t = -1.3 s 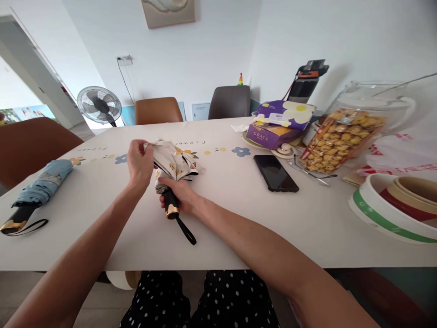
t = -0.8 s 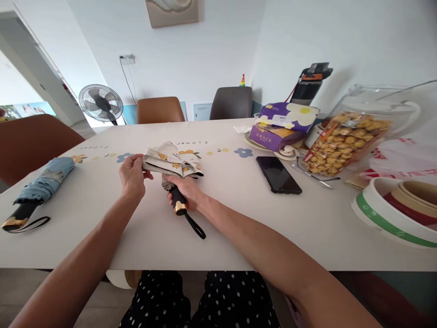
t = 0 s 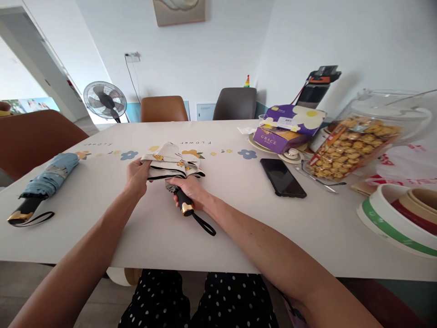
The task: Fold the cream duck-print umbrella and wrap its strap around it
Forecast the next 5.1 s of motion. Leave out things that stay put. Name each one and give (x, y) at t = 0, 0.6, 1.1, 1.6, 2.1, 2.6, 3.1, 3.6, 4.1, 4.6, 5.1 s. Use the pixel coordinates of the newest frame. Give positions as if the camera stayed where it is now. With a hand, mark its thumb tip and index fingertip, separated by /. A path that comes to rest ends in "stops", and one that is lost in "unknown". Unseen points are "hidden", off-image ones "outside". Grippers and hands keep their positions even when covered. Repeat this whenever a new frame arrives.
left hand: (155, 159)/(154, 162) (140, 155)/(141, 160) (149, 159)/(149, 166) (151, 161)/(150, 160) (146, 160)/(147, 164) (151, 159)/(150, 164) (146, 159)/(149, 162) (133, 160)/(128, 154) (164, 160)/(166, 163) (158, 160)/(166, 162) (158, 159)/(159, 161)
right hand: (166, 181)/(173, 183) (166, 180)/(175, 184) (170, 171)/(177, 179) (172, 173)/(181, 180) (172, 172)/(179, 180) (173, 167)/(174, 175) (176, 163)/(178, 174) (179, 163)/(182, 172) (172, 171)/(177, 179) (171, 168)/(174, 178) (173, 166)/(173, 175)

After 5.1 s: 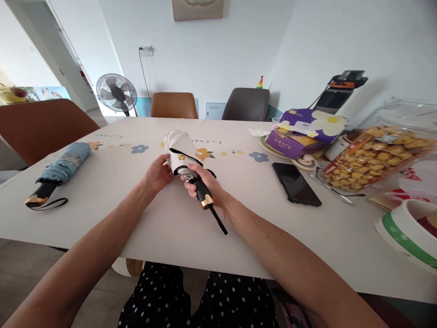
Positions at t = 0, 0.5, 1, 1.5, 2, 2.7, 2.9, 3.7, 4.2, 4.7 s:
left hand: (171, 155)/(172, 157) (174, 160)/(169, 160) (179, 161)/(174, 162) (177, 164)/(179, 163) (179, 159)/(182, 153) (177, 157)/(182, 153) (179, 160)/(184, 155) (168, 148)/(168, 156) (178, 153)/(176, 160) (169, 149)/(165, 154)
right hand: (188, 163)/(187, 173) (188, 164)/(191, 174) (184, 169)/(185, 178) (180, 172)/(186, 177) (174, 180)/(182, 185) (174, 181)/(182, 185) (175, 180)/(184, 185) (180, 178)/(186, 184) (181, 178)/(187, 183) (183, 174)/(189, 178)

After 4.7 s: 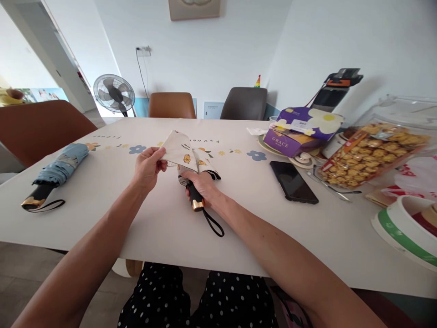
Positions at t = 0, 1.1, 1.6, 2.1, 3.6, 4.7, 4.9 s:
cream duck-print folding umbrella: (186, 162) (182, 165) (180, 166) stops
left hand: (165, 149)/(162, 154) (167, 152)/(169, 159) (163, 154)/(165, 162) (164, 156)/(162, 158) (180, 158)/(185, 160) stops
right hand: (181, 173)/(186, 178) (181, 170)/(186, 179) (179, 171)/(183, 181) (177, 173)/(180, 182) (173, 178)/(178, 183) stops

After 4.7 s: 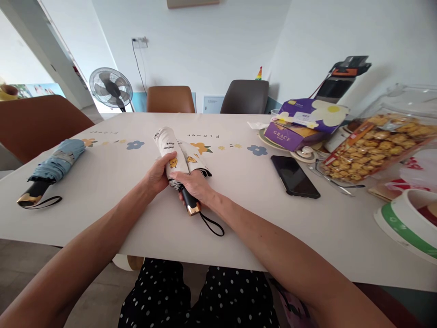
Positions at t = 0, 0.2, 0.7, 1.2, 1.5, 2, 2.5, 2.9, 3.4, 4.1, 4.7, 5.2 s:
cream duck-print folding umbrella: (176, 163) (176, 164) (178, 162) (185, 159) (183, 159) (183, 159) (182, 160) (183, 161) (185, 160) (188, 160) (176, 161) (163, 164)
left hand: (177, 152)/(184, 153) (177, 152)/(184, 152) (175, 151)/(183, 155) (178, 161)/(180, 159) (182, 164)/(180, 160) (178, 163)/(181, 161) (182, 155)/(185, 161) (184, 156)/(185, 163) (177, 152)/(176, 166) (169, 153)/(171, 154) (156, 139)/(179, 152) (128, 132)/(156, 134)
right hand: (171, 174)/(176, 180) (171, 173)/(176, 179) (174, 170)/(179, 177) (179, 164)/(183, 173) (178, 166)/(181, 173) (179, 167)/(183, 173) (178, 170)/(181, 175) (178, 170)/(182, 176) (180, 168)/(184, 175) (182, 164)/(186, 172) (174, 169)/(176, 179) (167, 175)/(169, 185)

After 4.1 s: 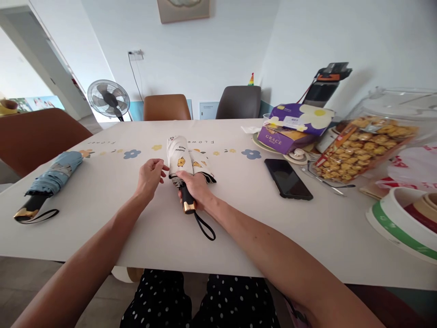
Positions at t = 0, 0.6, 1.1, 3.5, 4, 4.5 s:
cream duck-print folding umbrella: (182, 168) (170, 169) (157, 173) (171, 172) (172, 190) (192, 214)
left hand: (164, 162)/(165, 163) (150, 149)/(173, 160) (123, 144)/(150, 144) (179, 172)/(185, 184) unknown
right hand: (176, 172)/(180, 180) (167, 178)/(170, 187) (161, 185)/(162, 194) (183, 167)/(176, 147) (178, 198)/(171, 174) (207, 220)/(201, 203)

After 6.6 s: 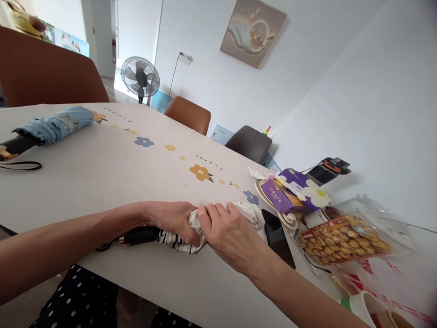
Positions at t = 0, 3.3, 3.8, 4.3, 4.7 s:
cream duck-print folding umbrella: (203, 230) (194, 218) (193, 217) (194, 215) (202, 209)
left hand: (195, 243)/(195, 232) (181, 218)/(184, 212) (186, 221)/(185, 211) (187, 219)/(186, 210) (192, 221)/(195, 209)

